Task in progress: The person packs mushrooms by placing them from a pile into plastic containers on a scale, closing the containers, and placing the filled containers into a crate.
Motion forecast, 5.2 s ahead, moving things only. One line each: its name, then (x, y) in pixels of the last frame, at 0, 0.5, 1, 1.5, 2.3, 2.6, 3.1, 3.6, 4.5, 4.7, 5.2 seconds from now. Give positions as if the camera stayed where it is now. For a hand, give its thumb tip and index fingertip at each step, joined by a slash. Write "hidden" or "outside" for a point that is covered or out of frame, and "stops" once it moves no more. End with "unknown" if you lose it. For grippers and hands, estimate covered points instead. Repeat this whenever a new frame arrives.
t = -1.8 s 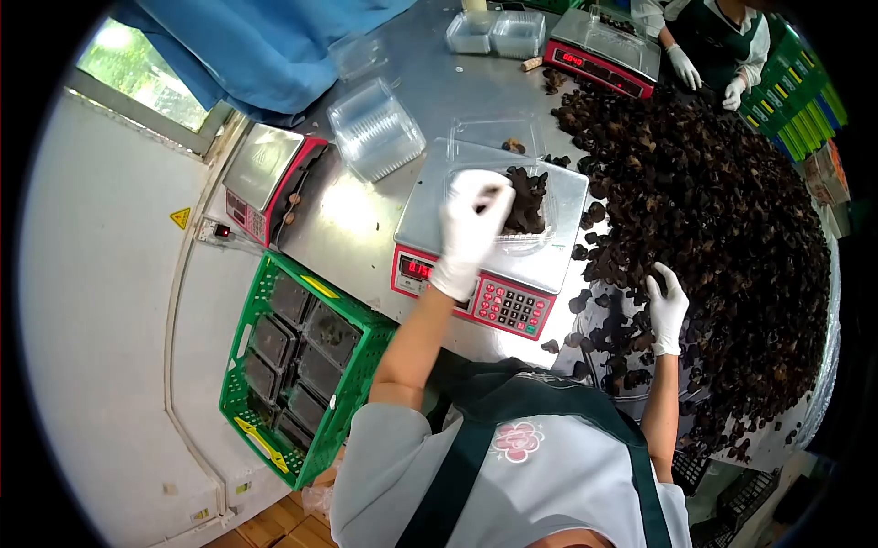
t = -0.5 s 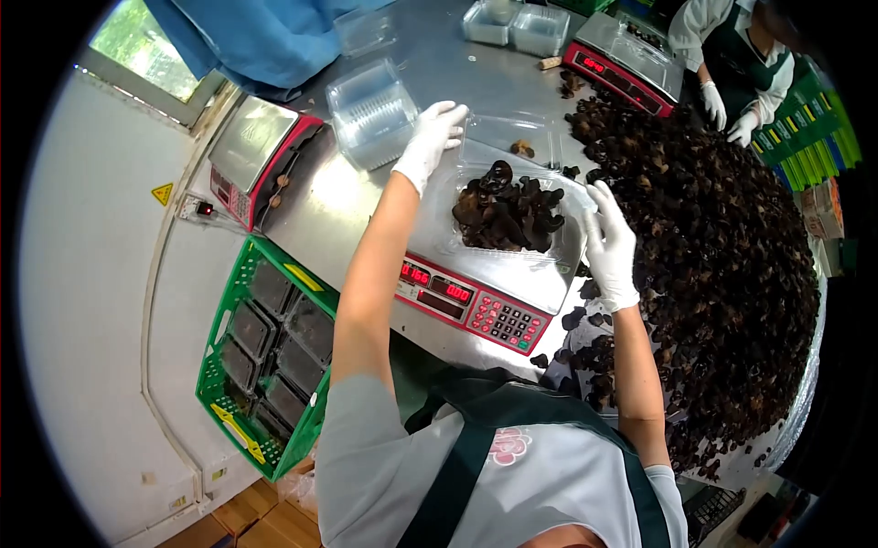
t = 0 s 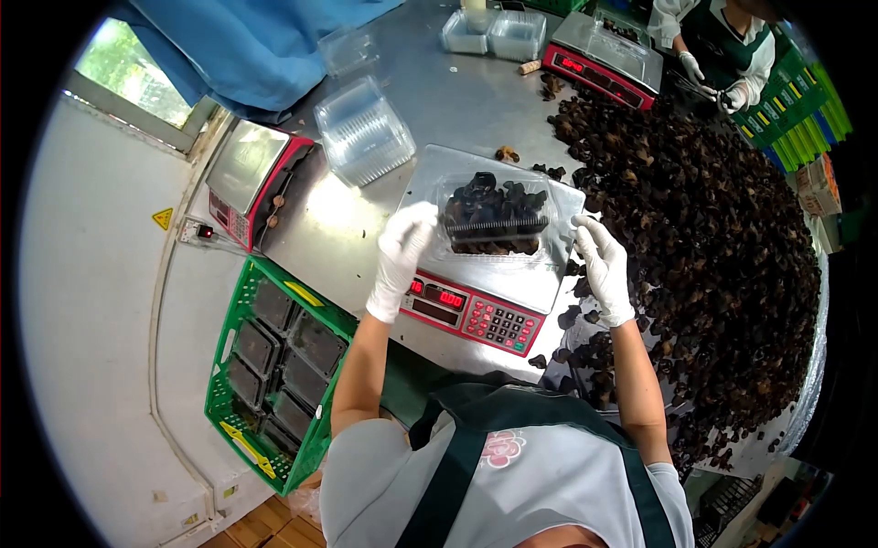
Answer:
clear plastic clamshell container: (497, 219) (496, 218) (504, 234) (491, 321) (437, 351) (305, 354) (319, 340) hidden hidden hidden hidden
clear plastic clamshell container: hidden hidden hidden hidden hidden hidden hidden (363, 128) (457, 209) (464, 212) (469, 211)
left hand: (428, 225)/(431, 219) (445, 257)/(446, 252) (448, 273)/(448, 266) (429, 280)/(427, 255) (382, 341)/(406, 306) (272, 374)/(283, 355) (287, 333)/(271, 332) (375, 154)/(369, 147) (503, 276)/(502, 256) (519, 277)/(524, 262) (578, 302)/(589, 294)
right hand: (574, 233)/(575, 219) (548, 250)/(548, 255) (558, 272)/(560, 267) (567, 299)/(571, 304) (480, 356)/(485, 353) (473, 369)/(469, 354) (560, 346)/(561, 338) (625, 355)/(625, 348) (606, 383)/(618, 368) (645, 353)/(663, 344) (588, 348)/(591, 349)

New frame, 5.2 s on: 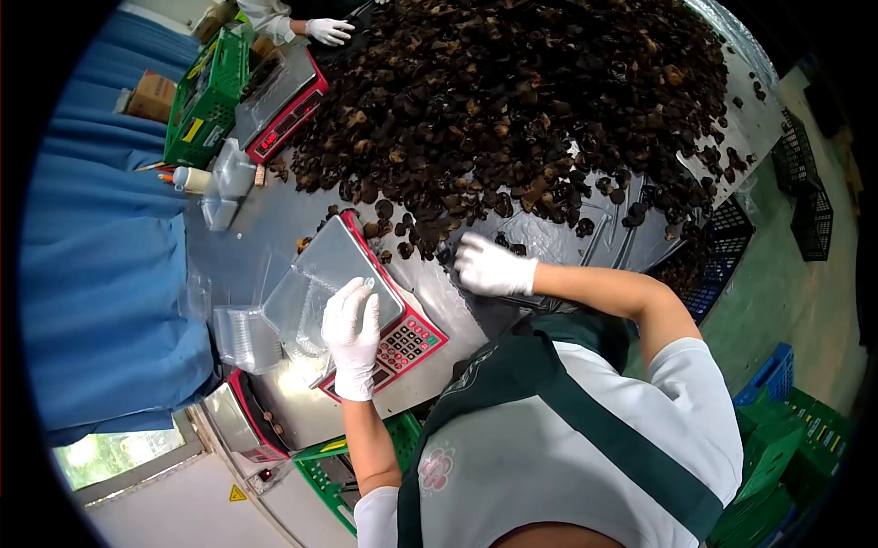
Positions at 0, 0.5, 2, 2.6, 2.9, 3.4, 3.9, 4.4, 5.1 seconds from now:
handful of dark mushrooms: hidden hidden (524, 246) (524, 260) (528, 229) (494, 213) (298, 306) (312, 317) (323, 304)
left hand: (373, 299)/(366, 290) (493, 191)/(463, 162) (513, 279)/(498, 238) (524, 291)/(495, 234) (516, 260)/(499, 194) (498, 230)/(483, 189) (314, 320)/(285, 288) (326, 333)/(291, 304) (275, 370)/(262, 363)
right hand: (474, 280)/(478, 277) (542, 128)/(551, 107) (549, 262)/(553, 236) (542, 299)/(547, 245) (542, 254)/(543, 188) (502, 228)/(488, 184) (314, 318)/(289, 285) (314, 311)/(304, 293) (436, 197)/(426, 181)

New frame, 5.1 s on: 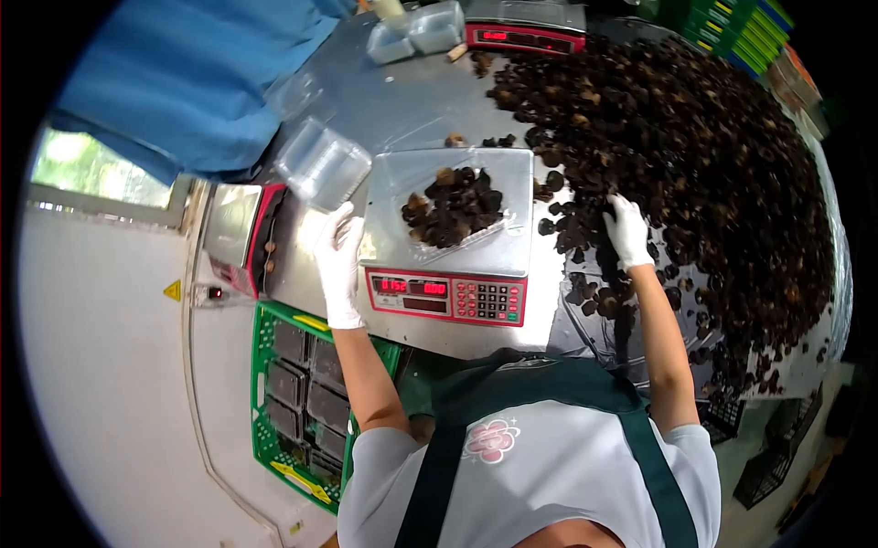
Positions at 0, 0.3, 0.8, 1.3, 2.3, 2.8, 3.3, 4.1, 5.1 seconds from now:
clear plastic clamshell container: (454, 210) (454, 210) (454, 210) (454, 210) (454, 210) (449, 207) (450, 208) (469, 225) (459, 315)
handful of dark mushrooms: (453, 208) (453, 208) (453, 208) (453, 208) (453, 208) (453, 208) (453, 208) (469, 225) (453, 322)
single dark mushroom piece: hidden hidden (413, 205) (389, 183) hidden hidden hidden hidden hidden
left hand: (359, 223)/(349, 205) (390, 224)/(375, 208) (439, 240)/(421, 218) (383, 199)/(383, 198) (351, 192)/(353, 186) (367, 152)/(364, 151) (416, 253)/(405, 248) (433, 279)/(427, 270) (415, 352)/(408, 305)
right hand: (605, 215)/(609, 197) (633, 255)/(644, 238) (616, 284)/(629, 265) (634, 277)/(638, 274) (566, 188)/(563, 175) (602, 264)/(602, 254) (552, 205)/(552, 185) (531, 238)/(535, 233) (489, 316)/(488, 308)

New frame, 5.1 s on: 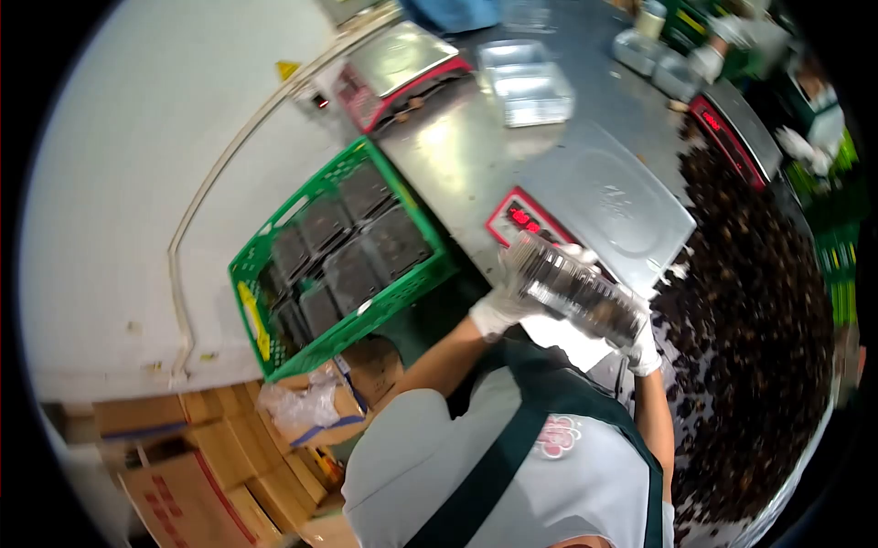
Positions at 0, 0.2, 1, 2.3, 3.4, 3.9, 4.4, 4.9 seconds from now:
clear plastic clamshell container: (573, 290) (495, 236) (369, 191) hidden hidden hidden hidden hidden
handful of dark mushrooms: (573, 292) (493, 235) hidden hidden hidden hidden hidden hidden
left hand: (566, 291)/(574, 249) (447, 240)/(487, 220) (395, 187)/(382, 174) (648, 307)/(662, 282) (696, 346)/(711, 343) (712, 356)/(726, 324) (642, 381)/(666, 373) (660, 377)/(677, 355)
right hand: (602, 310)/(606, 303) (548, 317)/(550, 301) (643, 350)/(639, 348) (646, 391)/(664, 384) (687, 374)/(703, 366) (725, 363)/(742, 366) (656, 394)/(671, 389) (679, 370)/(696, 368)

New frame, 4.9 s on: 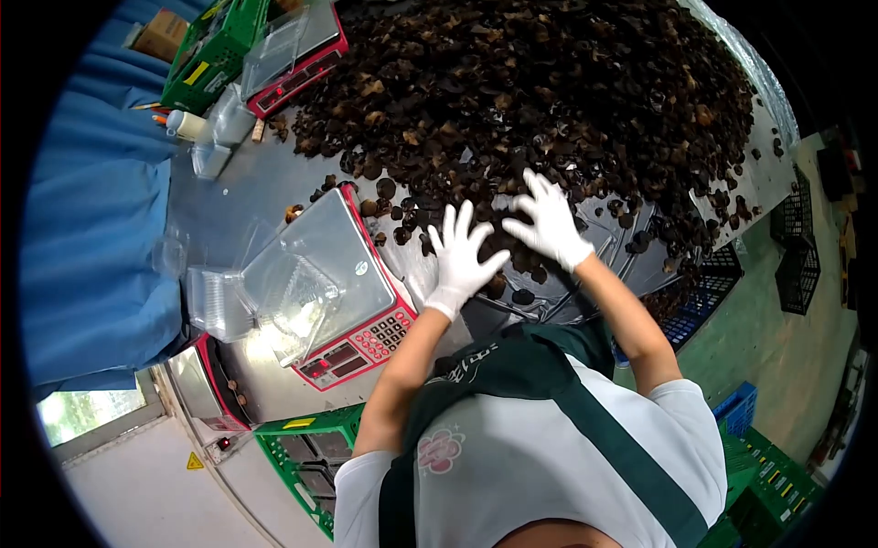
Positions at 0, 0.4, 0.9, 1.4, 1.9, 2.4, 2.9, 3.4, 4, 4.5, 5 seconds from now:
handful of dark mushrooms: (505, 247) (510, 278) (520, 280) (523, 266) (325, 268) (300, 299) (319, 287) (319, 287) (319, 287) (319, 287) (306, 297)
left hand: (505, 258)/(487, 227) (497, 319)/(478, 263) (518, 313)/(514, 253) (516, 283)/(516, 252) (333, 283)/(308, 251) (313, 317)/(287, 283) (271, 321)/(256, 312) (281, 315)/(266, 306) (280, 319)/(269, 311) (272, 324)/(261, 317) (292, 320)/(270, 307)
right hand: (507, 227)/(514, 198) (537, 284)/(542, 247) (526, 308)/(527, 264) (526, 281)/(525, 246) (346, 276)/(318, 238) (308, 305)/(296, 278) (507, 211)/(509, 200) (492, 201)/(493, 184) (474, 255)/(461, 221) (415, 226)/(407, 206) (317, 312)/(277, 280)

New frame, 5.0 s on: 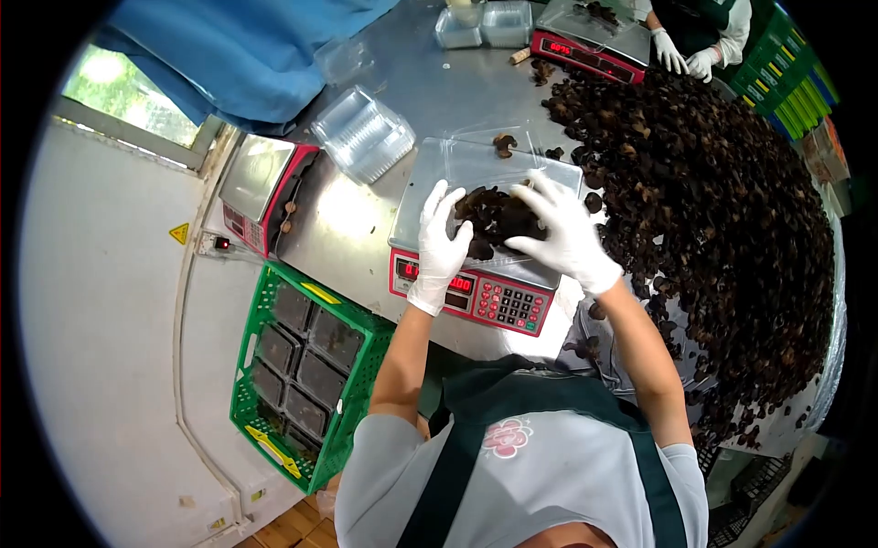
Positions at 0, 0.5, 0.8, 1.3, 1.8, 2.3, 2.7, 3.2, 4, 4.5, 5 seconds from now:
clear plastic clamshell container: (499, 219) (499, 220) (500, 221) (502, 217) (504, 221) (506, 225) (498, 322) (463, 335) (243, 424) (245, 423) hidden
handful of dark mushrooms: (498, 218) (502, 220) (502, 220) (502, 220) (504, 218) (506, 224) (498, 324) (459, 333) (244, 425) (245, 423) hidden
left hand: (466, 222)/(462, 194) (411, 183)/(406, 168) (426, 162)/(424, 154) (396, 144)/(419, 135) (451, 257)/(441, 237) (453, 267)/(453, 261) (436, 282)/(434, 274) (391, 303)/(392, 287) (233, 431)/(235, 442) (288, 268)/(276, 262) (374, 144)/(374, 143)
right hand: (516, 242)/(518, 188) (600, 298)/(602, 283) (623, 283)/(628, 272) (604, 223)/(604, 210) (558, 247)/(568, 230) (562, 261)/(564, 261) (569, 284)/(569, 285) (530, 303)/(525, 302) (495, 355)/(491, 349) (561, 338)/(559, 337) (633, 339)/(630, 342)

